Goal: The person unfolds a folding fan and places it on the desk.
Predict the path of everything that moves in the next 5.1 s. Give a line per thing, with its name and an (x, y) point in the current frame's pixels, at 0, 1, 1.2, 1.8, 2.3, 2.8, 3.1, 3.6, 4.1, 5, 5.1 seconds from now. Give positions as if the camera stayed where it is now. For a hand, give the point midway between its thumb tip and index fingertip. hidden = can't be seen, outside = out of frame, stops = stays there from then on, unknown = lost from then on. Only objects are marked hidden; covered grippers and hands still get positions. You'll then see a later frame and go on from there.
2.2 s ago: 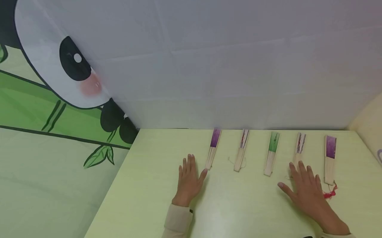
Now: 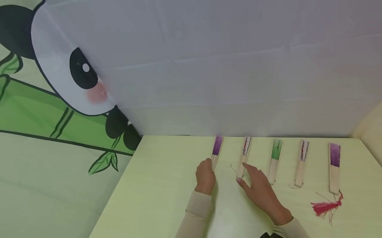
purple folding fan: (217, 154) (215, 168) (216, 168) (229, 172) (230, 175) (232, 173) (232, 170) (231, 167) (229, 163) (221, 160) (219, 159)
left hand: (205, 167) (206, 180) (207, 181) (220, 188) (222, 182) (222, 181) (221, 179) (218, 175) (213, 173) (203, 171) (201, 171)
right hand: (234, 171) (221, 176) (220, 175) (225, 173) (227, 178) (232, 177) (234, 176) (237, 174) (237, 174) (231, 172) (230, 172)

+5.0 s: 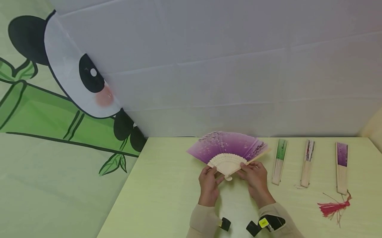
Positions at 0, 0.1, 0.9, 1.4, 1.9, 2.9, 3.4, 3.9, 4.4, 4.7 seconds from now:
purple folding fan: (227, 153) (225, 152) (212, 150) (205, 149) (198, 153) (193, 154) stops
left hand: (210, 165) (208, 165) (193, 163) (185, 163) (178, 164) (174, 164) (175, 163) (189, 160) (210, 161) (219, 161)
right hand: (238, 163) (237, 163) (222, 159) (214, 158) (208, 159) (202, 162) (210, 163) (220, 160) (233, 159) (241, 158)

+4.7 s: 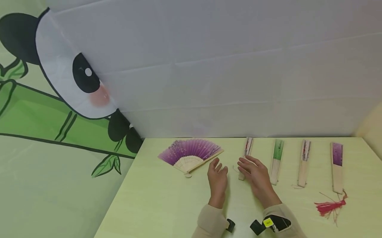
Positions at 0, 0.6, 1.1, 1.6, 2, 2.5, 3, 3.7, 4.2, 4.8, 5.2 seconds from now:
white folding fan with red blossoms: (247, 153) (247, 153) (247, 153) (254, 157) (256, 158) (256, 161) (263, 167) (261, 169) stops
left hand: (216, 161) (232, 162) (239, 163) (240, 169) (239, 171) (239, 173) (245, 177) (244, 172) stops
right hand: (238, 159) (250, 159) (257, 161) (257, 162) (257, 163) (255, 163) (253, 164) (249, 167) stops

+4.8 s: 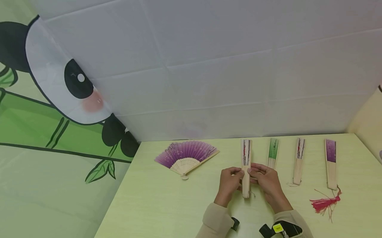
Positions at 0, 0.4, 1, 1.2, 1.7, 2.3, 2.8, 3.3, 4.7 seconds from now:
white folding fan with red blossoms: (247, 167) (246, 168) (245, 167) (245, 167) (244, 165) (242, 162) (241, 161) (239, 159) (235, 155)
left hand: (238, 171) (238, 171) (237, 170) (237, 170) (234, 168) (229, 167) (226, 167) (222, 167) (213, 169)

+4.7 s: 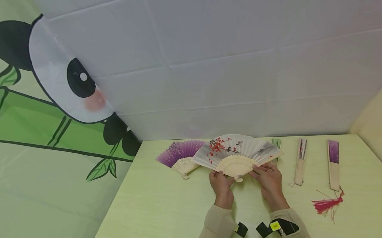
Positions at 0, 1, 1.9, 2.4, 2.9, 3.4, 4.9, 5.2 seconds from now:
left hand: (215, 169) (212, 172) (213, 173) (216, 175) (217, 176) (221, 172) (259, 167) (263, 166)
right hand: (250, 165) (248, 163) (248, 161) (249, 161) (249, 161) (251, 162) (277, 160) (279, 160)

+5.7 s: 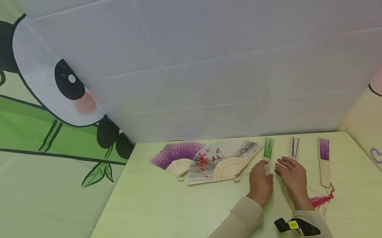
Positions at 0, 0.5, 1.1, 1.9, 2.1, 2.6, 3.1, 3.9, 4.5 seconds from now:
green folding fan: (267, 159) (268, 160) (270, 163) (274, 162) (270, 165) (262, 166) (259, 164) (255, 161) (254, 161)
left hand: (263, 167) (264, 173) (263, 177) (265, 178) (262, 173) (254, 171) (251, 172) unknown
right hand: (272, 160) (273, 160) (272, 163) (271, 163) (267, 164) (259, 166) (259, 166) (264, 164) (265, 164)

